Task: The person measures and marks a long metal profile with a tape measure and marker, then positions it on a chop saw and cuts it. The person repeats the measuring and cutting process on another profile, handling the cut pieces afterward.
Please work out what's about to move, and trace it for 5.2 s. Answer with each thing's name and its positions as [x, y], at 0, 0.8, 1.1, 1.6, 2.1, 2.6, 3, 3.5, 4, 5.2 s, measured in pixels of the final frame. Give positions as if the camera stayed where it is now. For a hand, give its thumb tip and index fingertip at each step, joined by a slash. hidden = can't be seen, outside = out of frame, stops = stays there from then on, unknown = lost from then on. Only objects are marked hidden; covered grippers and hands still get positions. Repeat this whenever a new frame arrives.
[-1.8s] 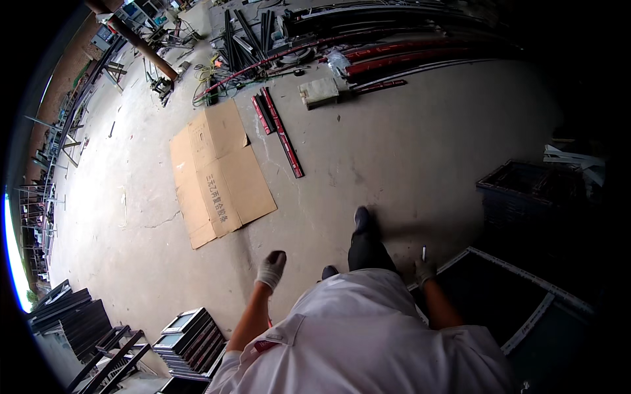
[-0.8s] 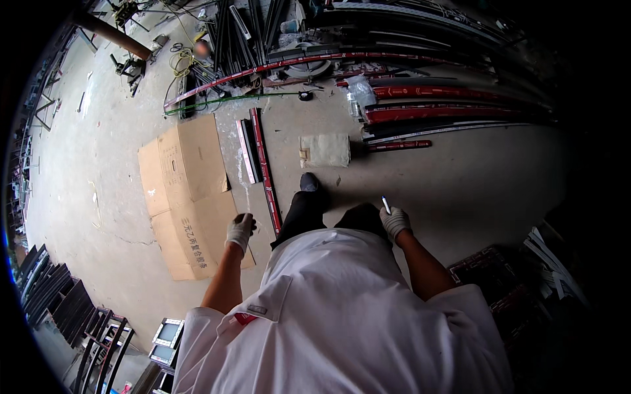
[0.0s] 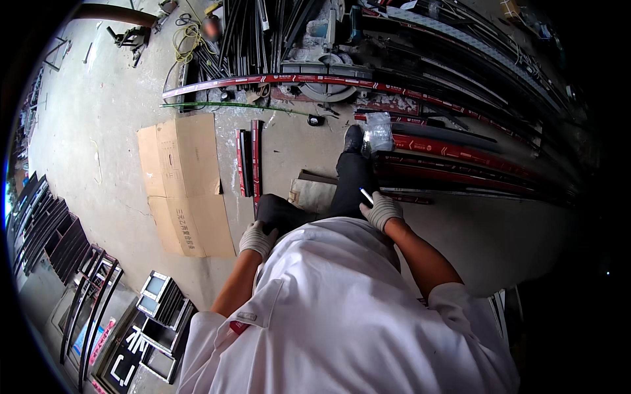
white marker with blue end: [368, 197] [343, 149] [327, 138] [331, 124] [326, 121] [320, 117] [318, 112] [338, 93] [339, 81] [325, 78]
black tape measure with green blade: [317, 120] [317, 120] [317, 120] [317, 120] [311, 122] [316, 119] [313, 114] [332, 97] [334, 85] [321, 81]
left hand: [273, 230]/[262, 227] [279, 134]/[275, 137] [279, 105]/[277, 110] [281, 114]/[280, 120] [275, 117]/[275, 122] [259, 106]/[263, 109] [229, 109]/[236, 108] [230, 91]/[234, 90] [234, 83]/[238, 83] [225, 85]/[227, 88]
right hand: [363, 205]/[374, 201] [339, 150]/[347, 153] [328, 138]/[333, 139] [330, 126]/[335, 125] [312, 129]/[314, 114] [318, 125]/[319, 111] [316, 120]/[316, 109] [336, 103]/[334, 92] [338, 90]/[335, 79] [322, 88]/[323, 78]

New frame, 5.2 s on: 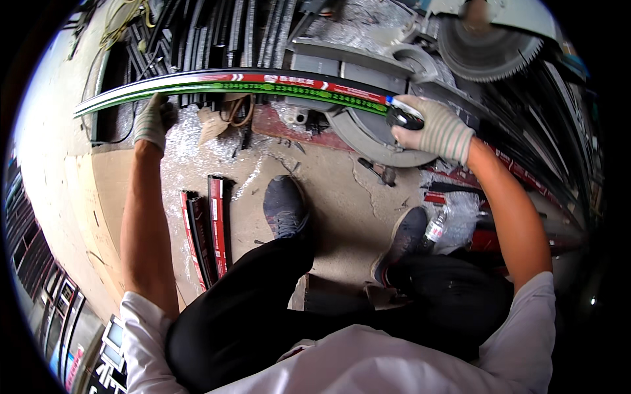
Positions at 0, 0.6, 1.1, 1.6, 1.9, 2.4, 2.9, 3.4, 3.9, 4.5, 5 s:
white marker with blue end: [405, 107] [399, 102] [395, 106] [394, 106] [393, 106] [401, 97] [405, 96] [409, 94] [412, 94] [444, 95] [389, 121]
left hand: [159, 91]/[163, 98] [287, 114]/[303, 88] [316, 120]/[332, 89] [328, 126]/[346, 89] [335, 128]/[356, 92] [339, 130]/[360, 96] [332, 125]/[360, 95] unknown
right hand: [396, 134]/[395, 103] [388, 127]/[392, 102] [390, 129]/[397, 95] [390, 128]/[397, 95] [390, 129]/[398, 96] [386, 119]/[392, 101] [387, 117]/[394, 103] [392, 113]/[401, 97] [396, 108]/[407, 97] [413, 94]/[403, 85] [373, 119]/[370, 117]

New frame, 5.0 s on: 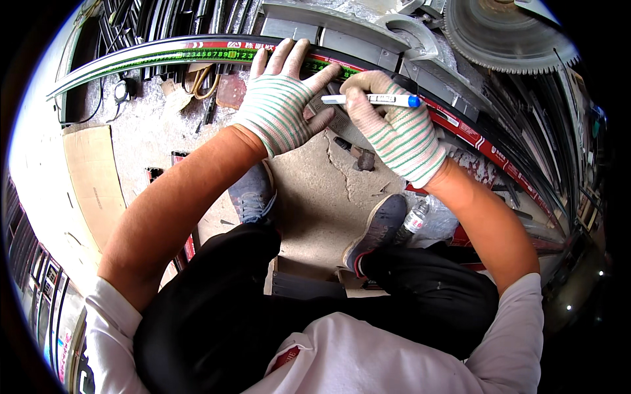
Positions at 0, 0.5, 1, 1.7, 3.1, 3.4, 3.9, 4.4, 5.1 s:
white marker with blue end: [371, 99] [341, 122] [342, 118] [340, 116] [340, 173] [340, 190] [414, 94] [377, 46] [363, 52]
small translucent marker cap: [331, 99] [315, 117] [316, 114] [317, 113] [312, 169] [315, 186] [286, 174] [290, 125] hidden
left hand: [329, 110]/[338, 64] [313, 109]/[340, 64] [322, 109]/[339, 64] [317, 111]/[342, 61] [302, 156]/[301, 136] [317, 181]/[305, 174] [291, 154]/[288, 151] [294, 105]/[317, 67] unknown
right hand: [351, 95]/[348, 92] [323, 127]/[315, 114] [346, 124]/[342, 107] [348, 125]/[347, 109] [360, 179]/[374, 176] [352, 199]/[372, 189] [416, 103]/[398, 87] [376, 44]/[366, 37] [363, 50]/[356, 46]

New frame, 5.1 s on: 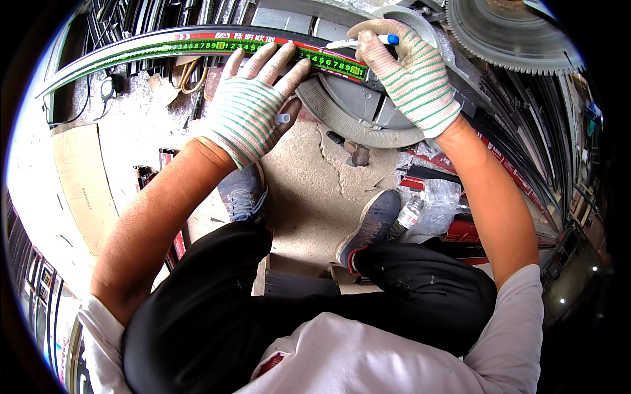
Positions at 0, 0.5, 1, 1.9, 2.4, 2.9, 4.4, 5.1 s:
white marker with blue end: [360, 42] [359, 44] [361, 41] [361, 41] [380, 44] [384, 177] [325, 187] [336, 169]
small translucent marker cap: hidden hidden [284, 120] [283, 117] [282, 115] [290, 138] [302, 188] [312, 165]
right hand: [360, 41]/[352, 36] [359, 42]/[351, 37] [363, 41]/[355, 36] [363, 40]/[355, 35] [384, 47]/[372, 37] [408, 180]/[383, 147] [335, 181]/[326, 185] [355, 162]/[349, 166]

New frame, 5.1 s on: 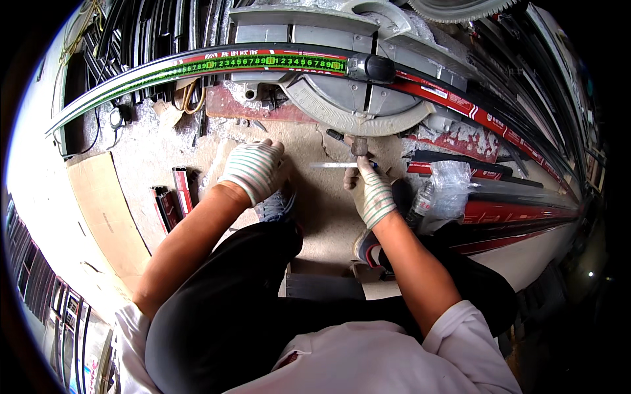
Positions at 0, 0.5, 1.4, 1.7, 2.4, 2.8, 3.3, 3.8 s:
black tape measure with green blade: [372, 69] [372, 69] [331, 144] [310, 170] [308, 140] stops
long black metal profile with red film: [327, 57] [327, 57] [334, 64] [336, 65] [338, 67] [347, 70] [331, 67] [366, 71]
small translucent marker cap: [318, 165] [334, 162] stops
left hand: [287, 165]/[274, 157] [239, 102]/[245, 93] [199, 77]/[196, 35] [198, 73]/[202, 43] [194, 60]/[198, 51] [190, 59]/[196, 52] [177, 62]/[185, 51] [208, 54]/[213, 48]
right hand: [360, 157]/[355, 161] [403, 144]/[407, 141] [333, 159]/[334, 128] [311, 180]/[311, 157] [347, 154]/[354, 137] [473, 124]/[467, 130] [487, 112]/[473, 109] [497, 124]/[490, 120]

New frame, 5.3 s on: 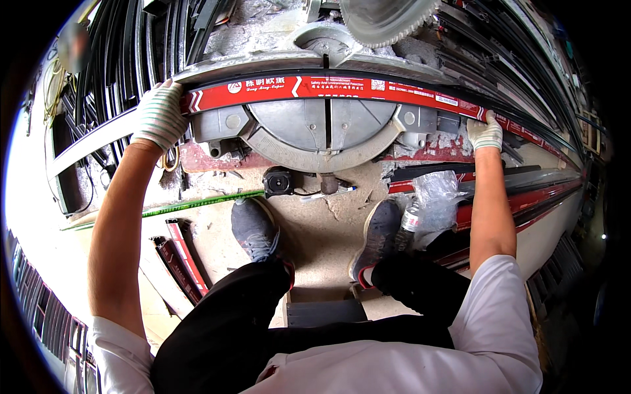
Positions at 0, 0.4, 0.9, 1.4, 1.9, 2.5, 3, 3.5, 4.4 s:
long black metal profile with red film: [360, 85] [361, 84] [363, 84] [360, 83] [360, 84] [358, 83] [363, 81] [341, 79] [325, 80]
chop saw head with teal handle: [388, 19] [388, 19] [388, 19] [388, 19] [388, 19] [388, 19] [425, 40] [457, 64] [422, 114]
left hand: [183, 102]/[181, 94] [185, 101]/[184, 92] [199, 113]/[197, 63] [198, 109]/[195, 65] [183, 101]/[186, 90] [184, 107]/[182, 97] [186, 105]/[186, 94] stops
right hand: [489, 108]/[484, 106] [490, 109]/[485, 106] [492, 110]/[485, 107] [489, 108]/[483, 104] [490, 108]/[484, 105] [531, 95]/[522, 101] unknown

